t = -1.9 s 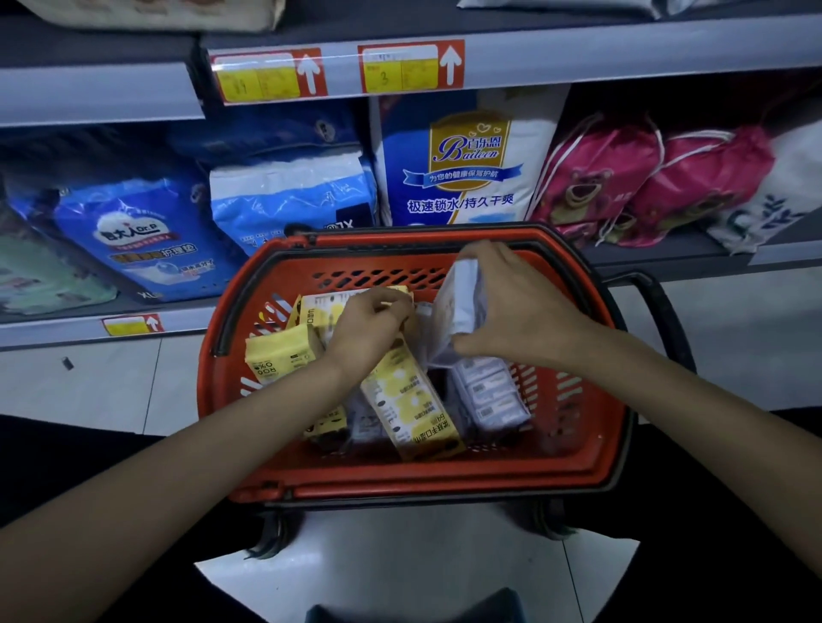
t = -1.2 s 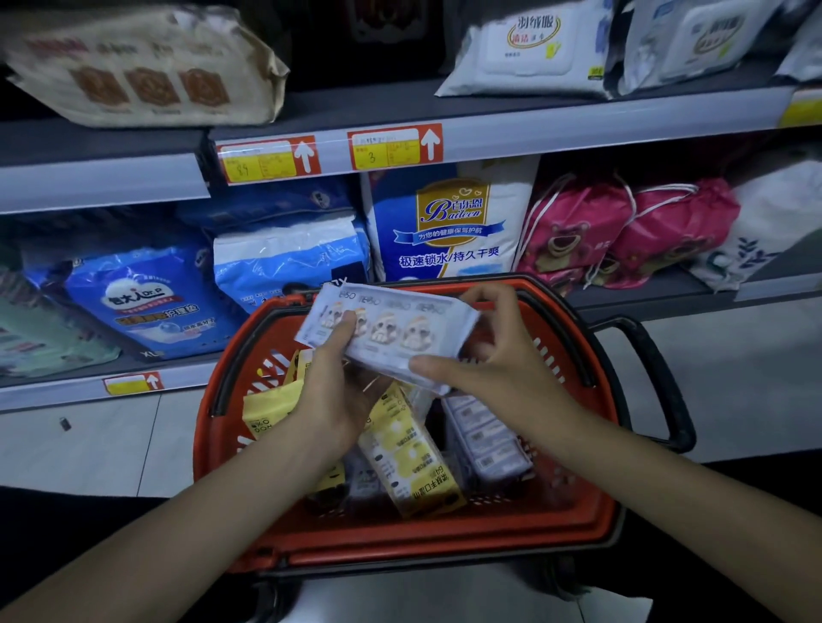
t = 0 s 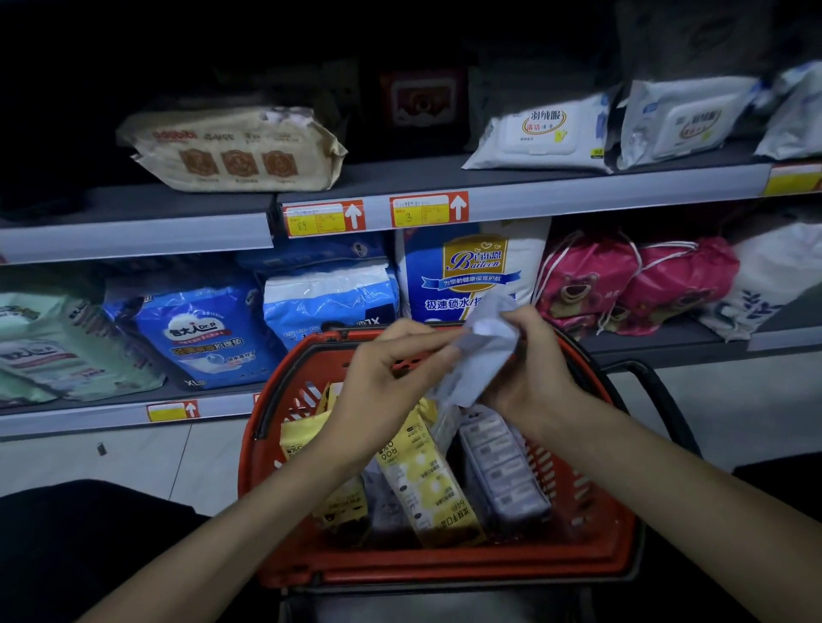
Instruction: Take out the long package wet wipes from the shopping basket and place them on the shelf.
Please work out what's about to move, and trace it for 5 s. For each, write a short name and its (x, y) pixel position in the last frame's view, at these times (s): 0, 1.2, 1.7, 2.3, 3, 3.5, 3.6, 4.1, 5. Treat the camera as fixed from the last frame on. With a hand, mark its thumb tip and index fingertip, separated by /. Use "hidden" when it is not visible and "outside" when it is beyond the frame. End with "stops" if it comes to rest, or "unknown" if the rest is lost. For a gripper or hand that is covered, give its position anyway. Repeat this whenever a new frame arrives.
long pale blue wet wipes pack: (475, 353) outside outside outside outside stops
left hand: (453, 345)/(464, 330) (397, 39)/outside outside outside outside (435, 227)/(413, 40) (445, 290)/(432, 131) (453, 461)/(456, 369) (451, 425)/(460, 389)
right hand: (500, 309)/(468, 325) (378, 168)/outside outside outside outside (499, 258)/(497, 38) (517, 323)/(503, 140) (498, 465)/(486, 406) (477, 480)/(507, 448)

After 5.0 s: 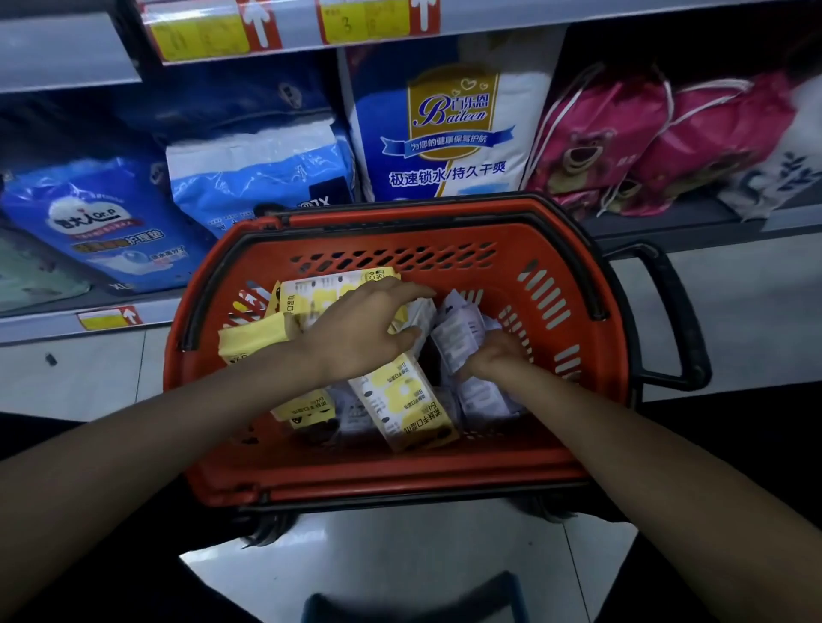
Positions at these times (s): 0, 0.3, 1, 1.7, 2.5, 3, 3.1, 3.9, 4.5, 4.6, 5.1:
long pale blue wet wipes pack: (470, 360) (465, 332) (401, 174) hidden hidden hidden hidden hidden hidden hidden hidden
long yellow wet wipes pack: (402, 396) (386, 386) (387, 388) (387, 388) (387, 388) (387, 388) (387, 388) (387, 388) (387, 388) (387, 388) (398, 397)
left hand: (419, 328)/(431, 285) (409, 271)/(415, 250) (415, 209)/(437, 210) outside unknown
right hand: (452, 380)/(486, 346) (469, 363)/(490, 327) (470, 193)/(494, 36) unknown

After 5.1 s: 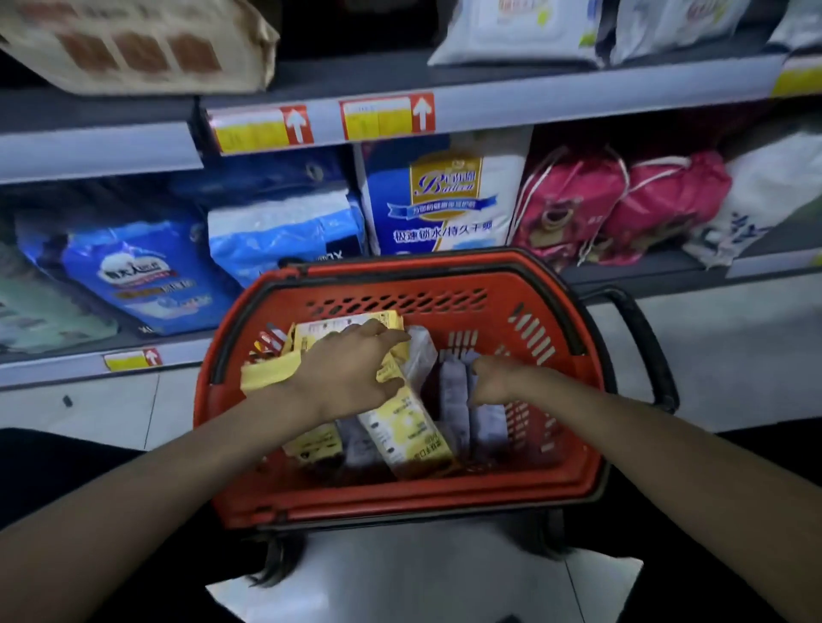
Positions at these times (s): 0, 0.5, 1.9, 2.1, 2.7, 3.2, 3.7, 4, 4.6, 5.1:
long pale blue wet wipes pack: (453, 405) (450, 412) (400, 279) (410, 260) (366, 68) hidden hidden outside hidden hidden
left hand: (407, 378)/(410, 325) (400, 352)/(406, 319) (386, 242)/(410, 264) (377, 231)/(399, 246) (318, 85)/(343, 82) unknown
right hand: (466, 404)/(479, 387) (440, 372)/(444, 373) (426, 274)/(409, 228) (451, 275)/(441, 244) (435, 220)/(441, 119) unknown

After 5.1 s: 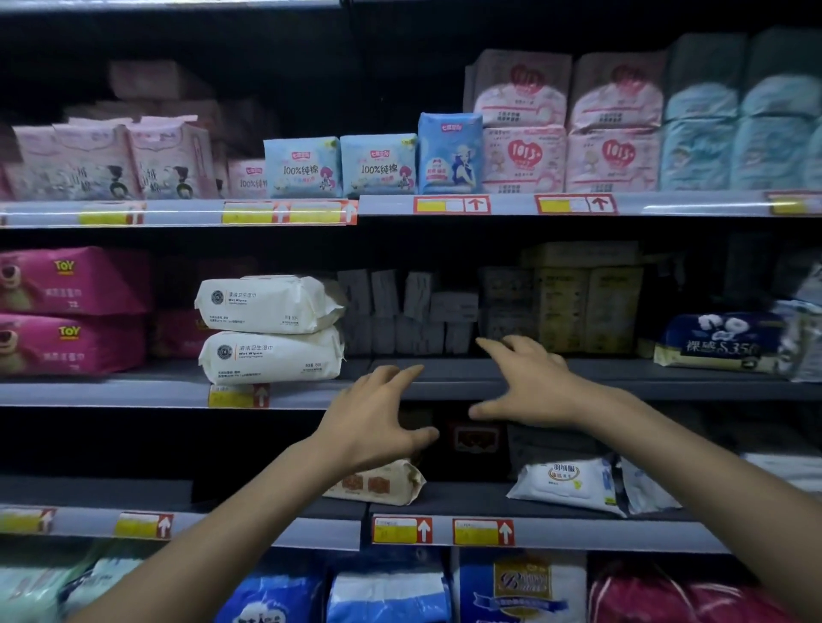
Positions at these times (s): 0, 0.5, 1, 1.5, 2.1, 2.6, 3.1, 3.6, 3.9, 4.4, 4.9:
long pale blue wet wipes pack: outside outside outside outside outside outside outside (491, 606) (479, 575) (483, 513) (369, 330)
left hand: (441, 433)/(422, 362) outside/(459, 542) outside outside outside outside outside/(456, 614) (437, 598)/(438, 577) (425, 556)/(416, 541) (460, 509)/(421, 468) (375, 376)/(362, 337)
right hand: (467, 417)/(482, 337) outside/(543, 569) outside outside outside outside outside outside/(530, 598) (538, 606)/(516, 572) (524, 545)/(512, 517) (380, 364)/(389, 331)

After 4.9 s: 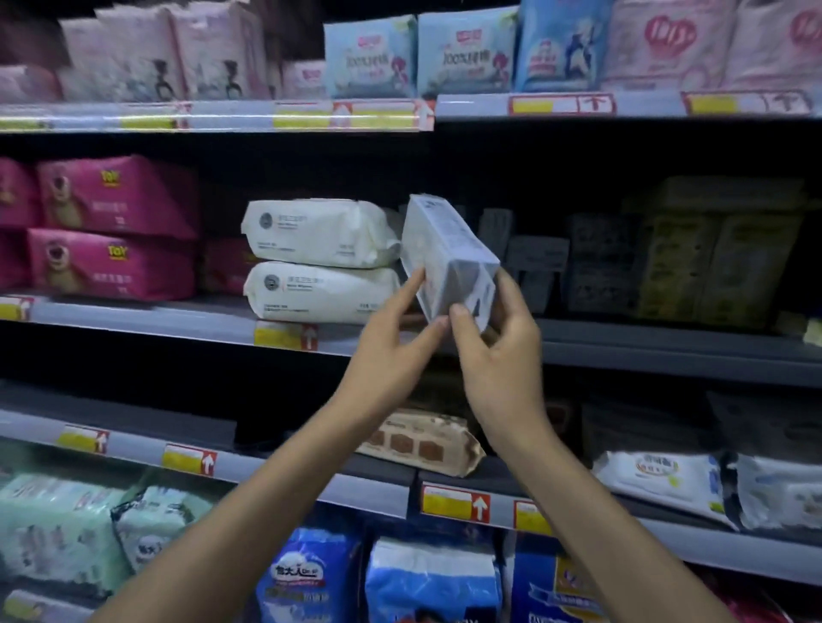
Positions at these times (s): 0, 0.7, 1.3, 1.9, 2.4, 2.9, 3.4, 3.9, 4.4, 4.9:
long pale blue wet wipes pack: (447, 259) (420, 300) stops
left hand: (449, 320)/(433, 273) (403, 339)/(401, 340) (494, 467)/(473, 403) outside outside outside outside outside/(491, 617) (463, 571)/(474, 588) (467, 587)/(467, 577)
right hand: (458, 305)/(471, 264) (400, 324)/(446, 293) (509, 447)/(538, 347) outside outside outside outside outside outside outside

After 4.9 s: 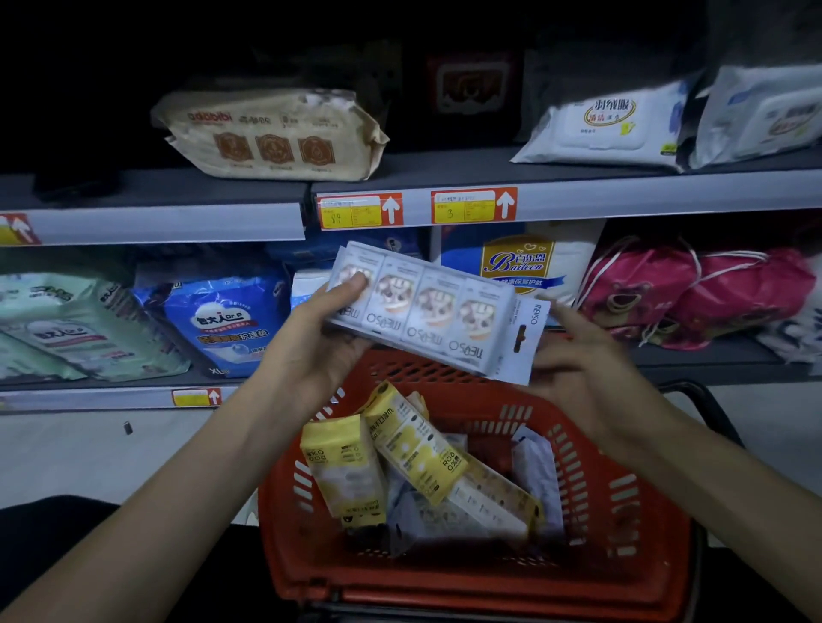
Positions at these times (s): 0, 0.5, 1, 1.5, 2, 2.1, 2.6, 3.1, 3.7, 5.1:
long pale blue wet wipes pack: (430, 312) (416, 295) (369, 137) outside outside outside outside outside hidden hidden
long pale blue wet wipes pack: (430, 520) (430, 520) (430, 520) (430, 520) (430, 520) (430, 520) (430, 520) (430, 520) (435, 523) (465, 440)
left hand: (370, 284)/(377, 279) (344, 247)/(360, 245) (274, 47)/(320, 85) outside outside outside (298, 2)/outside (426, 356)/(412, 242) (419, 523)/(420, 500) (446, 384)/(427, 411)
right hand: (521, 350)/(513, 290) (485, 357)/(467, 322) (459, 251)/(450, 202) outside outside outside outside (485, 358)/(510, 238) (491, 541)/(477, 495) (520, 525)/(516, 481)

